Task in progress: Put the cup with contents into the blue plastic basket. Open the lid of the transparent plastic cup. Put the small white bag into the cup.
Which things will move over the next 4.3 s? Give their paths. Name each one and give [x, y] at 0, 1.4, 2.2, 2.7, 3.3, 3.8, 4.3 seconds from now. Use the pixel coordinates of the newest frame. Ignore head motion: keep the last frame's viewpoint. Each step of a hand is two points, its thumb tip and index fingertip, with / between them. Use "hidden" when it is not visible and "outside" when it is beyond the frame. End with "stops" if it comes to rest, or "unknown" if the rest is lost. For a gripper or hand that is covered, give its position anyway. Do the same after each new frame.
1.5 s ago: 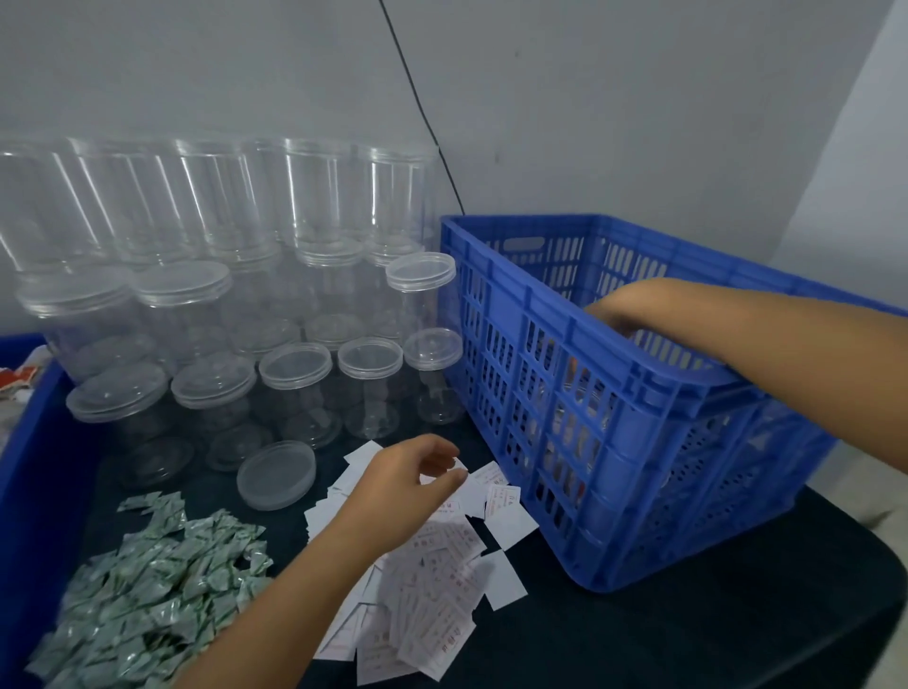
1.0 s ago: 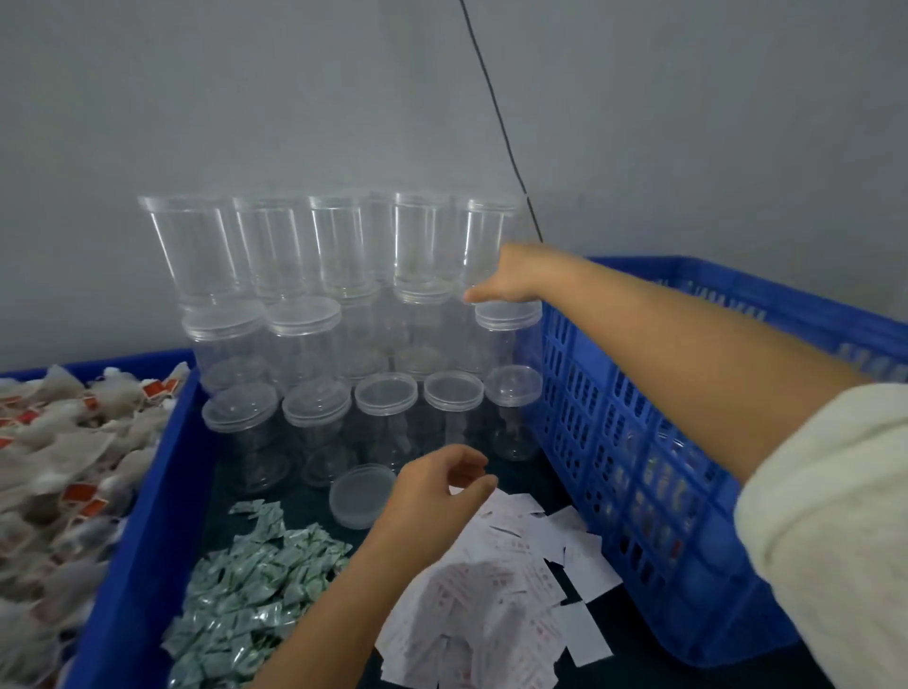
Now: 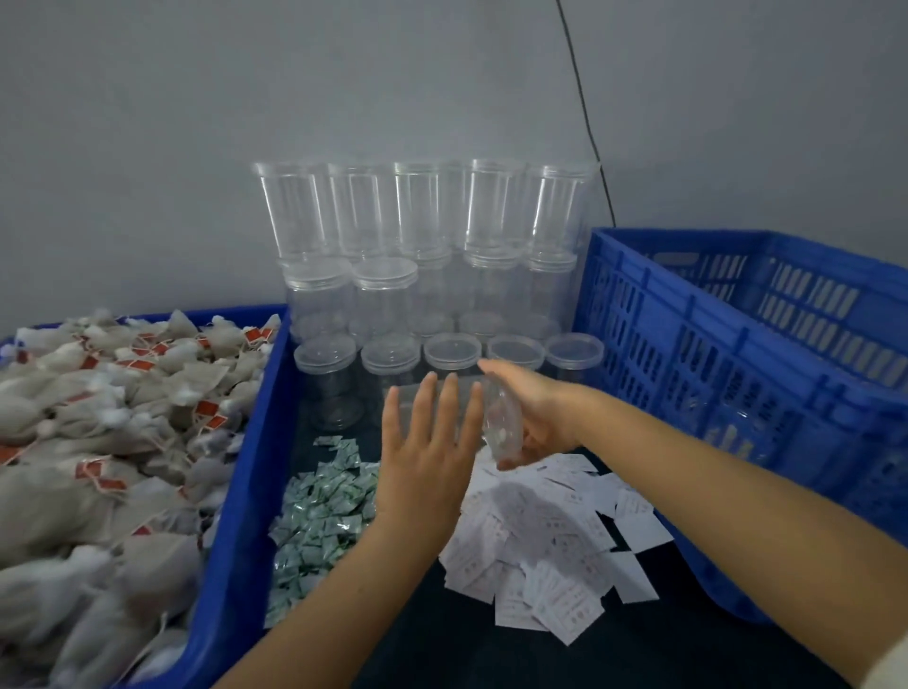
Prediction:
clear plastic jar: [451, 415] [464, 535] [377, 472] [381, 474] [360, 454] [287, 529] [294, 531]
round clear plastic lid: [502, 416] [516, 370] [435, 428] [426, 433] stops
left hand: [453, 489]/[456, 390] [443, 496]/[514, 515] [419, 516]/[356, 446] [423, 516]/[362, 453] [386, 520]/[359, 425] [118, 433]/[92, 386] [47, 499]/[56, 475]
right hand: [473, 359]/[477, 421] [551, 373]/[479, 311] [412, 443]/[445, 417] [409, 419]/[435, 400] [340, 510]/[364, 400] [260, 583]/[302, 456] [267, 592]/[303, 465]

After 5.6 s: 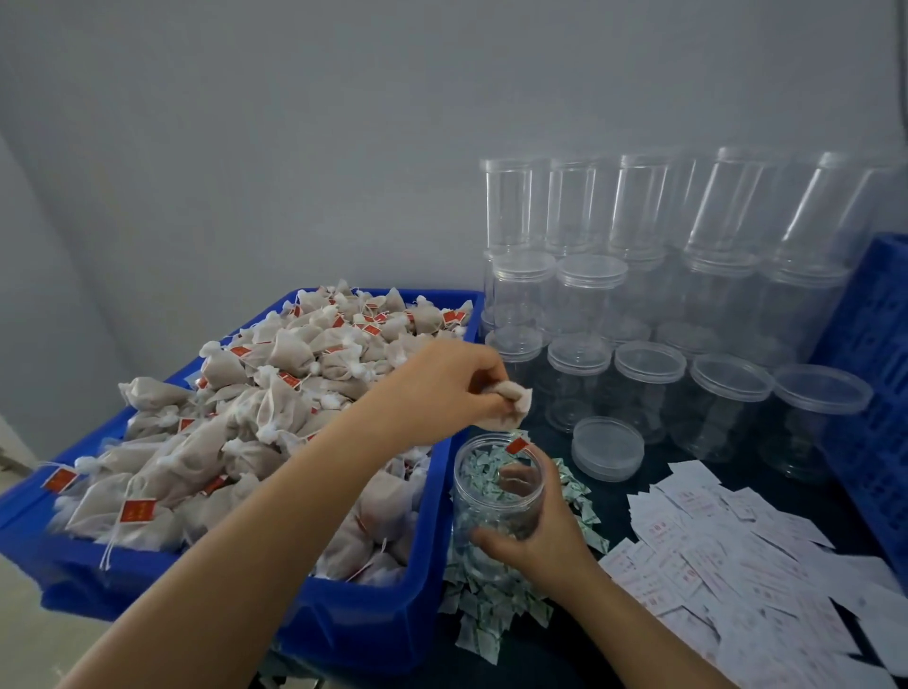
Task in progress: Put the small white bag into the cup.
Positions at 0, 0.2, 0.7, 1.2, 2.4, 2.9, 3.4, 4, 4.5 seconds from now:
white tea bag with red tag: [504, 406] [504, 430] [520, 476] [511, 515] [508, 522] [508, 533] stops
white tea bag with red tag: hidden hidden hidden hidden hidden hidden hidden [377, 393] [462, 390]
left hand: [516, 400]/[508, 394] [514, 422]/[509, 415] [513, 454]/[505, 460] [523, 478]/[515, 490] [528, 477]/[517, 496] [355, 412]/[359, 407] [337, 426]/[332, 423] [386, 405]/[383, 368] [482, 395]/[463, 371]

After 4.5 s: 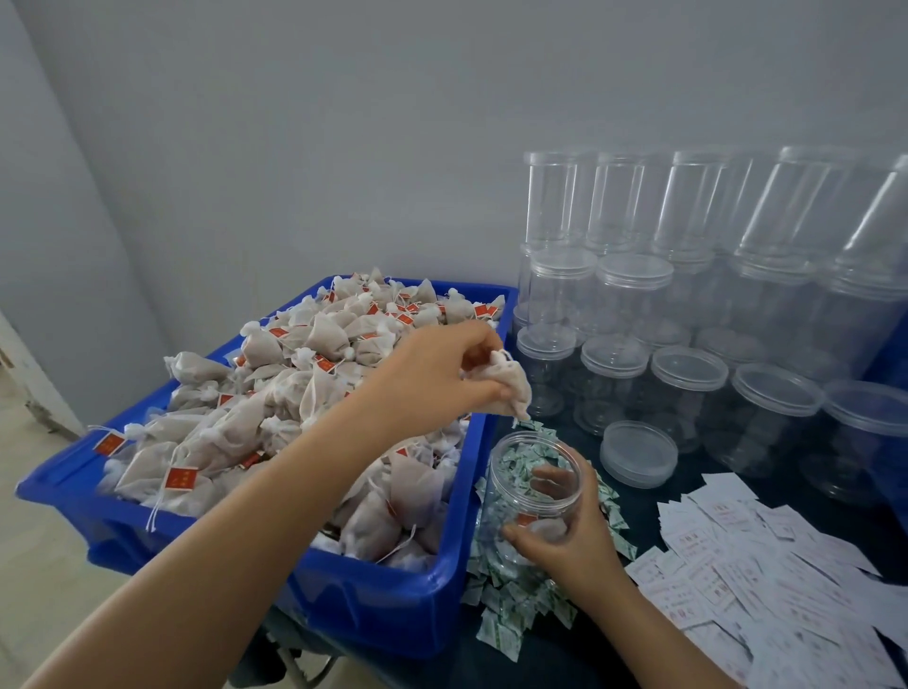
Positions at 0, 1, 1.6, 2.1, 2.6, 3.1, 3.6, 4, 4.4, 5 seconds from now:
white tea bag with red tag: [501, 384] [547, 480] [545, 498] [546, 500] [537, 500] stops
left hand: [521, 390]/[503, 364] [551, 454]/[545, 444] [548, 463]/[543, 461] [551, 466]/[543, 469] [546, 432]/[540, 440] [440, 469]/[437, 464] [424, 509]/[461, 476] [419, 497]/[443, 475] [423, 496]/[443, 483] [447, 443]/[458, 411]

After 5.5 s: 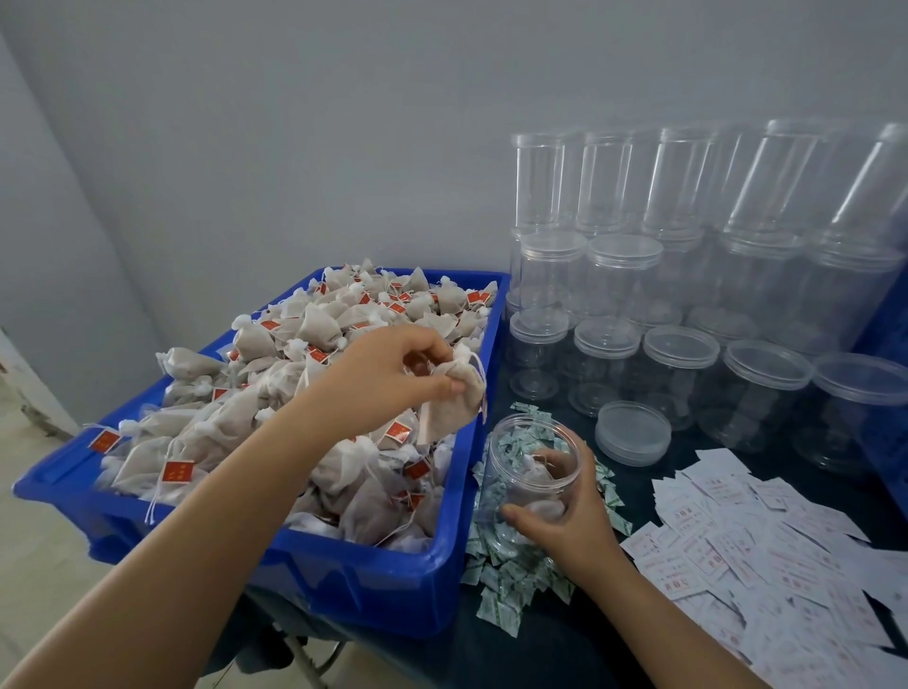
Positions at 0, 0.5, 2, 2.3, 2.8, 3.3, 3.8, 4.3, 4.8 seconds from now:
white tea bag with red tag: [453, 396] [531, 411] [525, 476] [523, 478] [525, 481] hidden hidden hidden hidden
white tea bag with red tag: hidden hidden hidden hidden hidden hidden hidden [341, 429] [456, 396]
left hand: [470, 382]/[462, 376] [539, 397]/[549, 386] [516, 435]/[520, 426] [519, 440]/[517, 433] [534, 433]/[523, 429] [425, 415]/[414, 400] [348, 462]/[351, 447] [367, 407]/[345, 422] [469, 365]/[456, 372]

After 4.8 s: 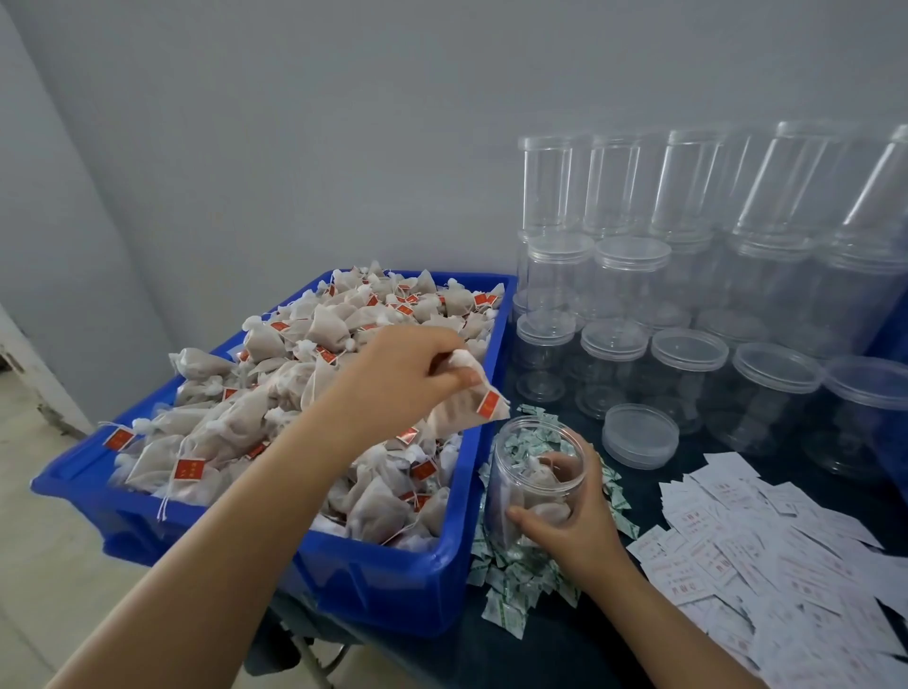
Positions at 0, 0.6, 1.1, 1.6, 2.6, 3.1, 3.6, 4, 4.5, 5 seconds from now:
white tea bag with red tag: [463, 396] [536, 444] [550, 465] [544, 482] [541, 483] [544, 481] [543, 480] [543, 480] [546, 481] hidden
white tea bag with red tag: hidden hidden hidden hidden hidden hidden [416, 421] [426, 384] [531, 406] [538, 451]
left hand: [475, 366]/[462, 373] [551, 419]/[546, 409] [567, 436]/[567, 445] [555, 461]/[560, 457] [521, 398]/[537, 404] [422, 410]/[412, 410] [429, 431]/[426, 405] [434, 353]/[438, 347] [532, 378]/[545, 372] [541, 414]/[544, 406]

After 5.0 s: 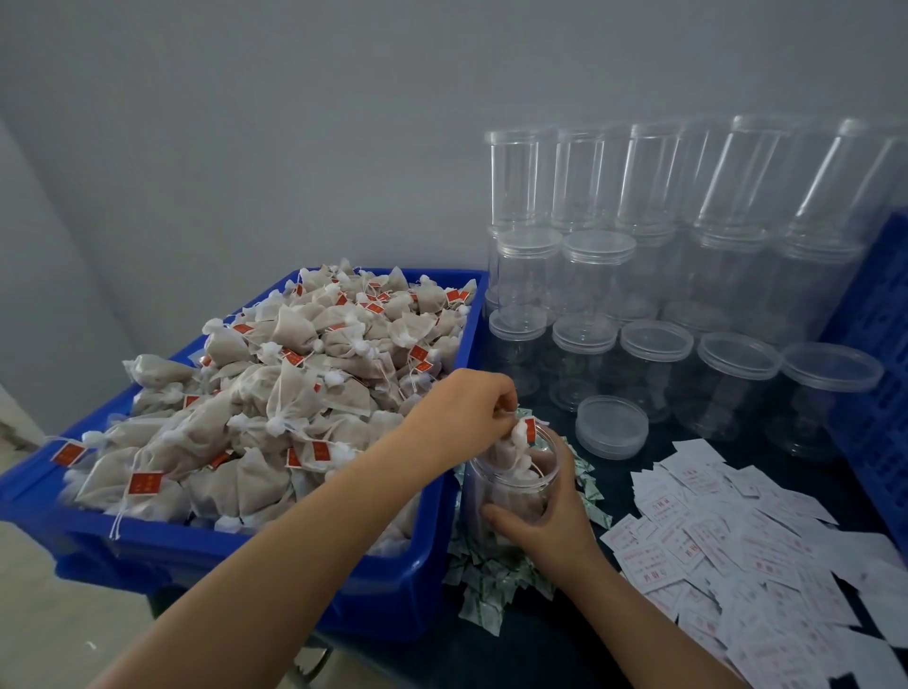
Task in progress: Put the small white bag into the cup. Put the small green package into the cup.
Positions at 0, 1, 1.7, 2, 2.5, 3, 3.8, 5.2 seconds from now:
clear plastic jar: [509, 489] [508, 483] [602, 471] [675, 502] [668, 525] [643, 527] [631, 521] [907, 614]
small green packet: hidden hidden hidden hidden hidden [642, 461] [631, 511] [888, 596]
left hand: [512, 410]/[515, 402] [551, 502]/[537, 486] [604, 438]/[600, 425] [547, 480]/[555, 460] [534, 493]/[538, 488] [643, 473]/[641, 451] [644, 518]/[633, 494] [697, 482]/[684, 455]
right hand: [479, 509]/[524, 422] [486, 513]/[509, 433] [572, 501]/[613, 405] [642, 538]/[693, 443] [630, 573]/[690, 472] [605, 569]/[653, 467] [584, 550]/[629, 454] [831, 671]/outside

